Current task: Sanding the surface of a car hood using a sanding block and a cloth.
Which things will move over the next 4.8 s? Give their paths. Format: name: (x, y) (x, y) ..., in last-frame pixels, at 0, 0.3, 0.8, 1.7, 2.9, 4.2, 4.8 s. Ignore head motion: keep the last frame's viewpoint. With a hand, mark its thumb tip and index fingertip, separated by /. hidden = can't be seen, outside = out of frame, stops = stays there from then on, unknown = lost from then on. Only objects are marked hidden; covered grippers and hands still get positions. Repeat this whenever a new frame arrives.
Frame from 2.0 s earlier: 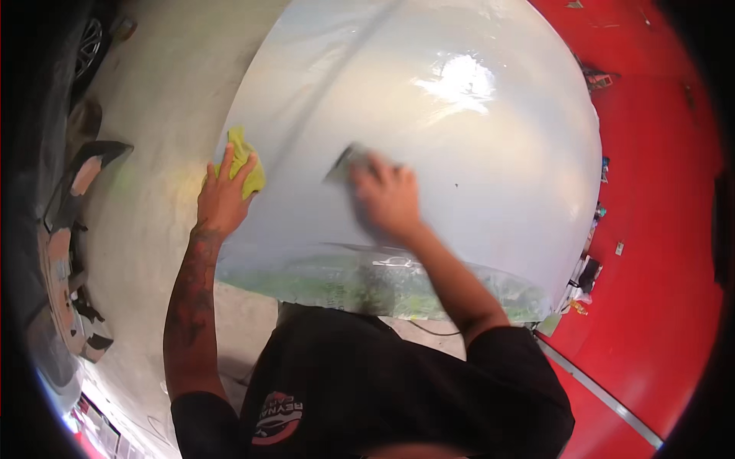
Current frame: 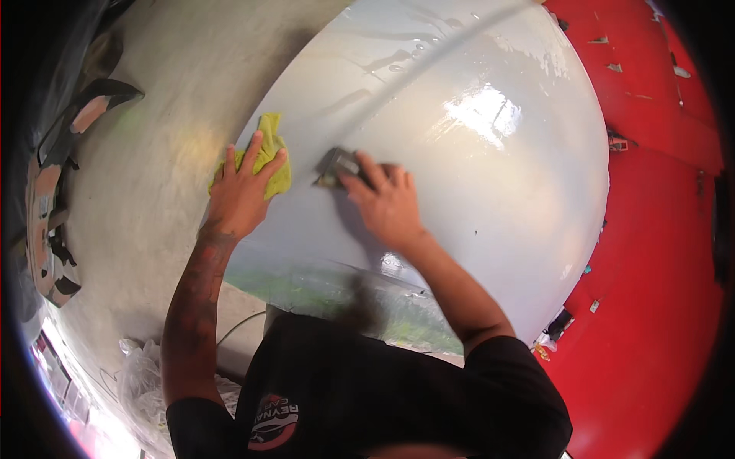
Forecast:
black and green sanding block: (341, 169) (484, 36) (444, 76) (291, 203) (357, 214) (515, 220) (520, 201)
yellow cloth: (264, 157) (267, 152) (267, 150) (275, 138) (261, 130) (263, 135) (263, 136)
left hand: (261, 191)/(280, 152) (262, 190)/(284, 148) (267, 185)/(284, 145) (274, 172)/(289, 137) (257, 160)/(273, 124) (259, 169)/(276, 130) (258, 170)/(276, 132)
right hand: (371, 166)/(361, 141) (483, 51)/(487, 36) (443, 102)/(446, 81) (310, 233)/(299, 210) (365, 239)/(371, 222) (499, 235)/(509, 226) (503, 213)/(514, 204)

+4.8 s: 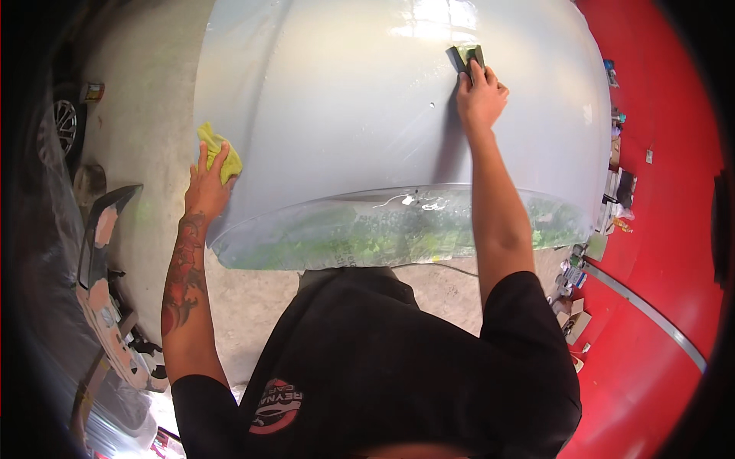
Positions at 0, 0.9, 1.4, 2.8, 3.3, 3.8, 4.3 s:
black and green sanding block: (466, 61) (332, 97) (311, 126) (482, 87) (518, 133) (524, 160) (482, 81)
right hand: (459, 81)/(463, 66) (360, 112)/(351, 97) (339, 135)/(328, 120) (471, 107)/(479, 94) (500, 147)/(511, 136) (506, 169)/(519, 157) (472, 101)/(476, 81)

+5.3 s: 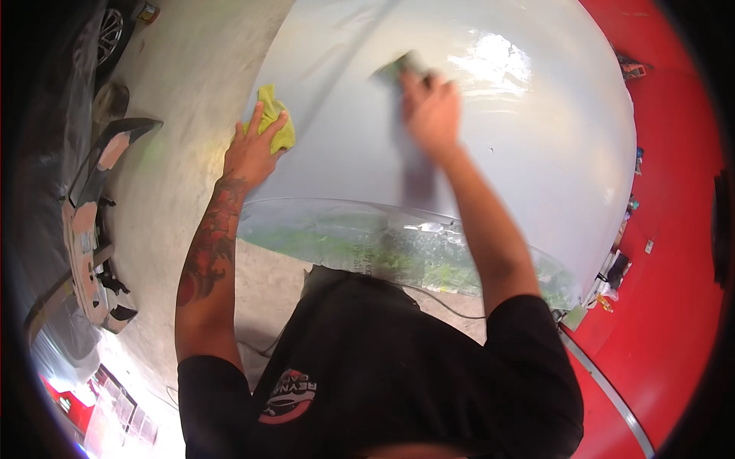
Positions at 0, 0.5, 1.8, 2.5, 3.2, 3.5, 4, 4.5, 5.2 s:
black and green sanding block: (402, 70) (370, 91) hidden outside (452, 89) (464, 21) (498, 55) (536, 95) (497, 30)
yellow cloth: (272, 120) (271, 123) (402, 41) outside outside outside outside stops
left hand: (281, 151)/(285, 115) (280, 154)/(285, 118) (386, 37)/(410, 25) outside outside outside outside outside outside
right hand: (410, 99)/(403, 73) (382, 118)/(377, 96) (360, 46)/(374, 42) outside/(433, 0) (434, 81)/(448, 93) (437, 21)/(453, 24) (477, 49)/(490, 57) (517, 86)/(530, 94) (489, 40)/(502, 46)

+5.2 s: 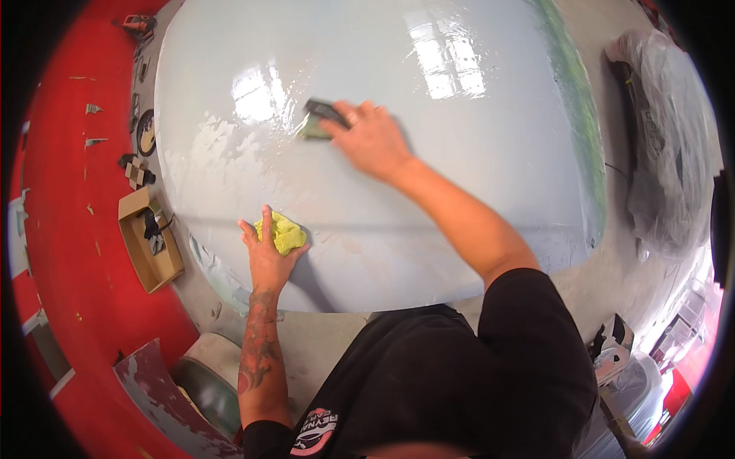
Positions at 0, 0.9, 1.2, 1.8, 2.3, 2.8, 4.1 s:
black and green sanding block: (323, 118) (451, 106) (466, 160) (558, 189) (571, 185) (547, 190) (543, 128)
yellow cloth: (281, 233) (281, 220) (275, 222) (274, 216) (276, 213) (266, 213) (265, 219)
left hand: (307, 248)/(264, 206) (302, 237)/(265, 194) (297, 236)/(260, 194) (291, 232)/(255, 189) (292, 229)/(257, 186) (279, 226)/(250, 187) (283, 232)/(250, 191)
right hand: (346, 118)/(340, 102) (448, 136)/(451, 113) (472, 189)/(479, 167) (539, 202)/(555, 189) (554, 199)/(568, 186) (535, 206)/(551, 193) (539, 152)/(553, 137)

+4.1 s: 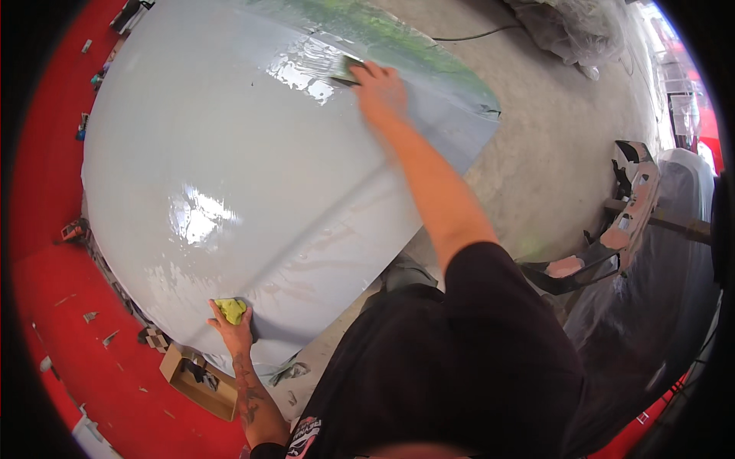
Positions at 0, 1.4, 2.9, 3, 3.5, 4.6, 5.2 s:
black and green sanding block: (349, 72) (241, 38) (252, 69) (252, 46) (239, 72) (187, 74) (235, 16)
yellow cloth: (231, 310) (246, 310) (246, 303) (244, 300) (247, 303) (250, 312) (250, 303)
left hand: (249, 310)/(207, 298) (264, 304)/(220, 303) (265, 299)/(221, 299) (265, 299)/(221, 299) (267, 298)/(221, 299) (269, 303)/(222, 304) (273, 298)/(224, 300)
right hand: (366, 91)/(365, 68) (266, 40)/(253, 33) (272, 73)/(257, 65) (270, 61)/(256, 52) (260, 78)/(244, 70) (198, 77)/(194, 70) (237, 34)/(232, 23)

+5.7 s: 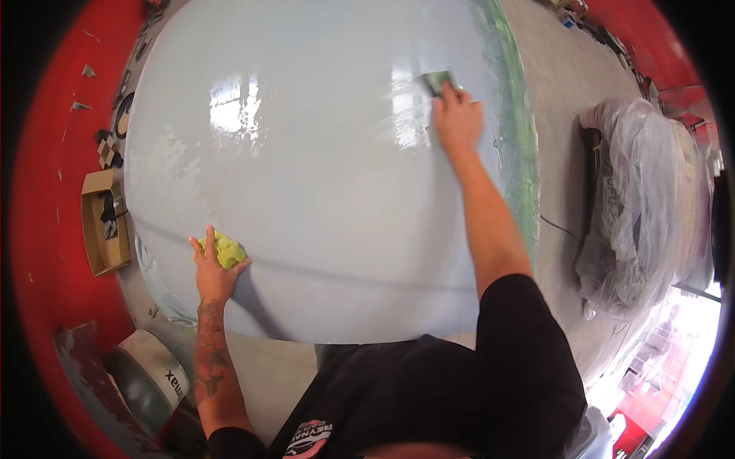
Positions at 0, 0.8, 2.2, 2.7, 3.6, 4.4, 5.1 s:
black and green sanding block: (438, 84) (353, 158) (489, 243) (483, 204) (453, 258) (450, 182) (381, 189)
yellow cloth: (224, 250) (227, 238) (218, 225) (254, 206) (240, 223) (250, 238) (255, 239)
left hand: (245, 264)/(208, 225) (250, 252)/(213, 215) (231, 230)/(208, 202) (266, 220)/(247, 181) (255, 240)/(237, 195) (264, 254)/(247, 204) (274, 256)/(256, 208)
right hand: (428, 105)/(434, 86) (363, 182)/(369, 162) (467, 256)/(480, 244) (472, 227)/(486, 212) (452, 274)/(458, 256) (460, 202)/(458, 183) (399, 203)/(390, 189)

